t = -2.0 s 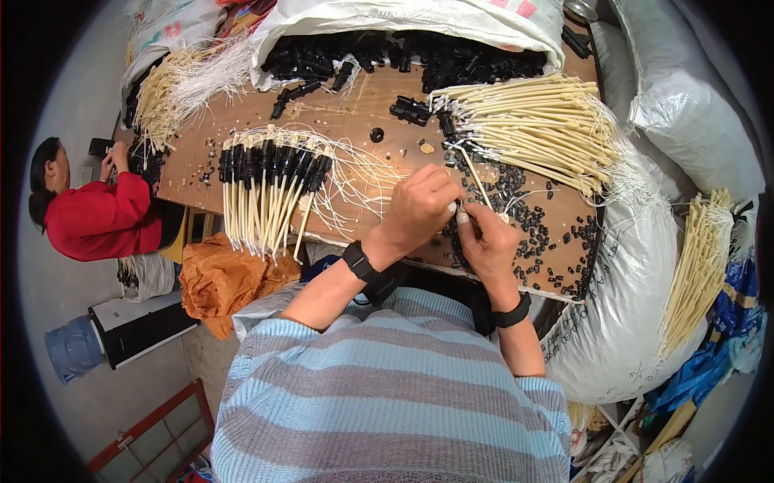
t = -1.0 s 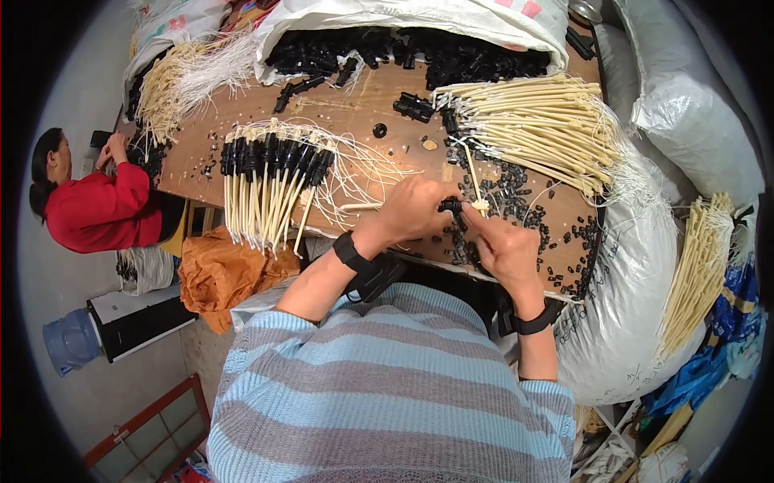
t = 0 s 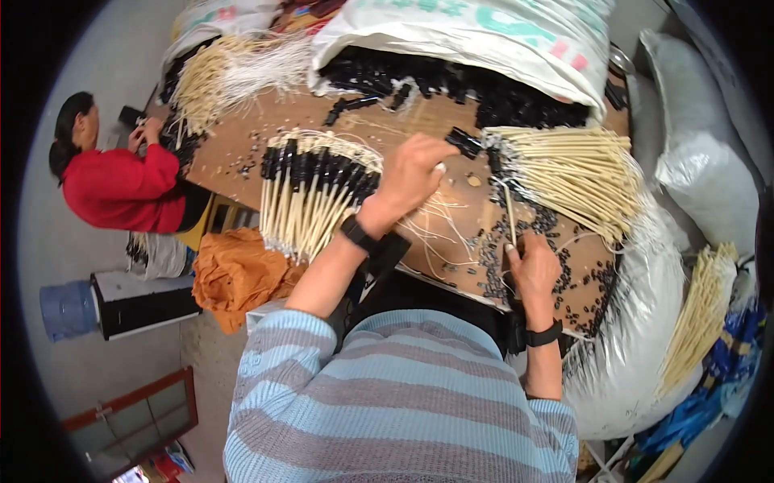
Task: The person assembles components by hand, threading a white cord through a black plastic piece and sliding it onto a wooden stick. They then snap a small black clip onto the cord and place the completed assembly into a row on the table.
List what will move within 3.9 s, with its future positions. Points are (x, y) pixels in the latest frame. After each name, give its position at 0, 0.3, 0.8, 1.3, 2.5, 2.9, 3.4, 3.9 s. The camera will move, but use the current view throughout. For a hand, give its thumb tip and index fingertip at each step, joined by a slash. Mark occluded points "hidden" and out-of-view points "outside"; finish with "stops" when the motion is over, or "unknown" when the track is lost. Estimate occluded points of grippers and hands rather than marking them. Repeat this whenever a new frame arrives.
cream stick with white cord: (510, 215) (520, 220) (494, 230) (477, 250) (480, 220) (463, 225) (458, 243) (478, 248)
black plastic sleeve: (461, 145) (461, 152) (456, 204) (437, 228) (483, 214) (473, 224) (473, 244) (493, 253)
left hand: (428, 162)/(448, 144) (450, 159)/(461, 146) (445, 206)/(469, 193) (446, 202)/(468, 202) (478, 223)/(481, 215) (461, 230)/(481, 217) (473, 247)/(493, 233) (483, 201)/(494, 191)
right hand: (513, 247)/(523, 247) (531, 248)/(535, 248) (516, 259)/(510, 240) (509, 263)/(506, 254) (492, 251)/(496, 242) (503, 244)/(502, 237) (490, 252)/(490, 242) (507, 253)/(506, 248)

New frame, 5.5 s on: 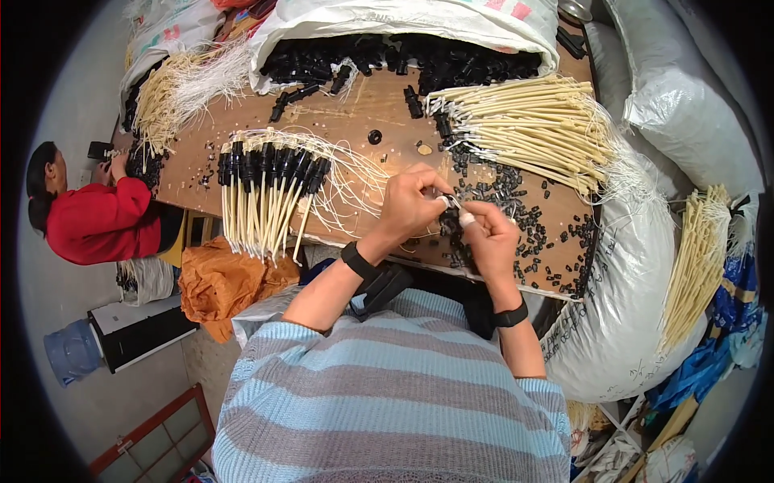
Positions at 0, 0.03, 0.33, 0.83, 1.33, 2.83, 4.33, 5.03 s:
cream stick with white cord: (429, 219) (429, 219) (440, 206) (428, 214) (389, 199) hidden hidden hidden
black plastic sleeve: (450, 221) (451, 223) (447, 206) (439, 211) (399, 195) hidden hidden hidden
cream stick with white cord: hidden hidden hidden hidden hidden (508, 166) (418, 188) (424, 195)
black plastic sleeve: (412, 101) (412, 101) (412, 101) (412, 101) (412, 101) (407, 133) (418, 188) (428, 195)
left hand: (439, 198)/(449, 186) (440, 198)/(453, 184) (441, 215)/(456, 199) (431, 216)/(439, 199) (377, 200)/(386, 188) (398, 137)/(413, 123) (413, 200)/(425, 184) (422, 208)/(439, 190)
right hand: (465, 213)/(466, 204) (468, 213)/(467, 204) (474, 219)/(470, 201) (463, 228)/(447, 203) (419, 213)/(415, 189) (536, 186)/(536, 178) (454, 221)/(454, 206) (449, 220)/(449, 210)

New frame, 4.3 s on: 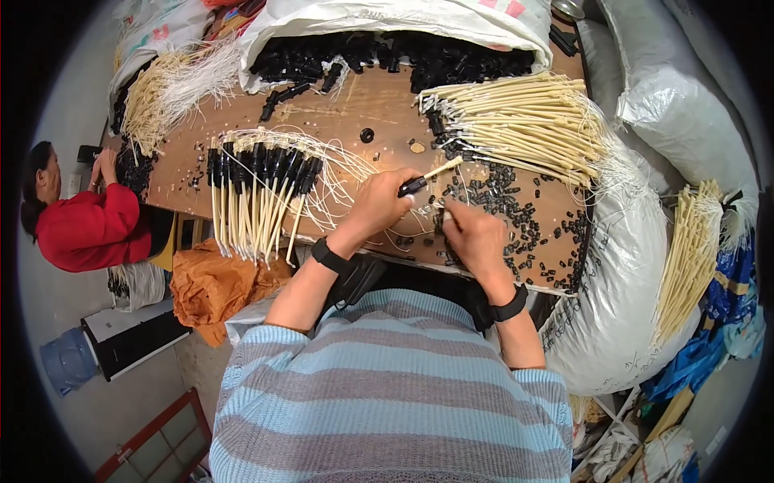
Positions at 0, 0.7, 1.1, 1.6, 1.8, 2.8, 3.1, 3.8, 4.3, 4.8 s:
cream stick with white cord: (411, 186) (418, 193) (404, 200) (423, 216) (428, 214) (452, 216) (438, 204) (431, 206) (405, 213) (239, 205)
black plastic sleeve: (411, 186) (422, 193) (421, 199) (431, 217) (437, 217) (441, 205) (443, 202) (444, 207) (434, 213) (238, 158)
left hand: (407, 198)/(419, 182) (416, 206)/(433, 187) (410, 206)/(425, 189) (426, 223)/(446, 207) (424, 208)/(439, 201) (453, 211)/(461, 204) (434, 206)/(441, 193) (433, 210)/(450, 187) (429, 216)/(446, 198) (284, 167)/(271, 146)
right hand: (448, 219)/(448, 204) (443, 218)/(443, 208) (456, 214)/(452, 201) (445, 219)/(441, 206) (447, 216)/(445, 204) (458, 207)/(456, 208) (452, 203)/(452, 196) (468, 206)/(462, 194) (448, 215)/(455, 205) (421, 208)/(420, 193)

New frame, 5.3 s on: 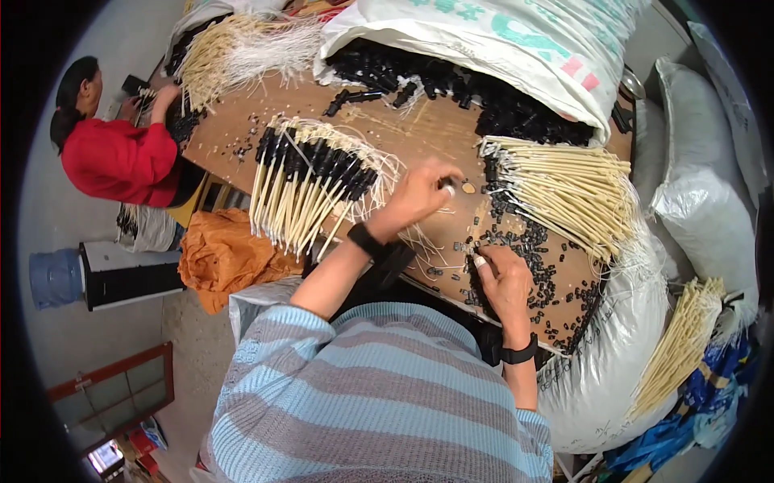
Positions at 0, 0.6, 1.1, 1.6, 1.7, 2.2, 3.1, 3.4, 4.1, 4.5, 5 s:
round black plastic cap: (446, 184) (272, 246) hidden hidden hidden hidden hidden hidden hidden hidden hidden
cream stick with white cord: hidden hidden hidden hidden hidden hidden (509, 222) (498, 232) (467, 225) (471, 224) (445, 228)
black plastic sleeve: hidden hidden hidden hidden hidden (435, 163) (454, 188) (454, 193) (472, 222) (474, 223) (472, 235)
left hand: (441, 190)/(449, 184) (257, 239)/(267, 234) (362, 157)/(374, 126) (438, 96)/(427, 72) (451, 118)/(454, 94) (437, 165)/(456, 149) (444, 194)/(458, 181) (449, 201)/(462, 185) (469, 230)/(474, 220) (475, 241)/(483, 228) (455, 239)/(479, 226)
right hand: (480, 260)/(482, 251) (418, 271)/(411, 261) (426, 265)/(423, 248) (480, 268)/(488, 253) (484, 264)/(491, 251) (534, 257)/(539, 249) (529, 261)/(533, 249) (519, 272)/(521, 260) (471, 260)/(482, 250) (480, 256)/(488, 247) (493, 249)/(492, 243)

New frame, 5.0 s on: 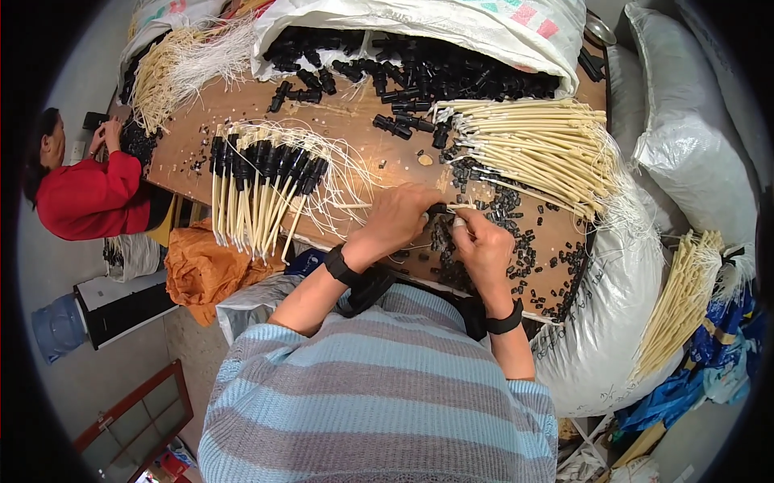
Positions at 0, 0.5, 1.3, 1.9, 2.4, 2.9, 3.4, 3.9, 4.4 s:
cream stick with white cord: (405, 206) (418, 219) (425, 231) (432, 217) (427, 217) (412, 218) (366, 209) hidden hidden
black plastic sleeve: (435, 209) (440, 226) (452, 236) (451, 213) (448, 222) (443, 219) (393, 194) hidden hidden
cream stick with white cord: hidden hidden hidden hidden hidden hidden hidden (502, 183) (514, 193)
black plastic sleeve: (392, 127) (392, 127) (392, 127) (392, 127) (392, 127) (392, 127) (392, 127) (391, 129) (402, 163)
left hand: (418, 216)/(441, 198) (426, 219)/(443, 207) (419, 185)/(433, 168) (459, 212)/(466, 192) (443, 210)/(450, 202) (438, 230)/(459, 211) (385, 195)/(388, 183) (388, 144)/(391, 121) (396, 170)/(408, 150)
right hand: (459, 222)/(458, 214) (448, 228)/(448, 217) (469, 232)/(467, 231) (462, 216)/(458, 212) (458, 222)/(457, 220) (469, 235)/(465, 214) (465, 216)/(469, 209) (517, 206)/(521, 203) (545, 212)/(547, 199)

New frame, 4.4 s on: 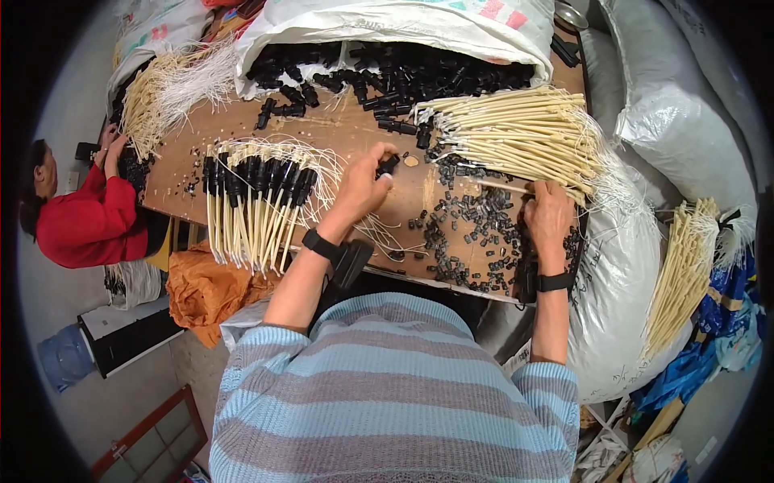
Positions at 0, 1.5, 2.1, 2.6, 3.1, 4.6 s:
cream stick with white cord: (502, 186) (397, 194) (380, 213) (401, 229) (392, 256) (398, 213)
black plastic sleeve: (387, 165) (401, 191) (412, 209) (417, 229) (429, 252) (433, 211)
left hand: (383, 175)/(393, 154) (408, 208)/(413, 198) (395, 217)/(415, 198) (409, 232)/(429, 217) (361, 209)/(369, 198) (435, 210)/(439, 201)
right hand: (534, 201)/(535, 188) (444, 227)/(441, 215) (445, 222)/(443, 213) (431, 233)/(429, 222) (447, 247)/(443, 242) (445, 212)/(441, 211)

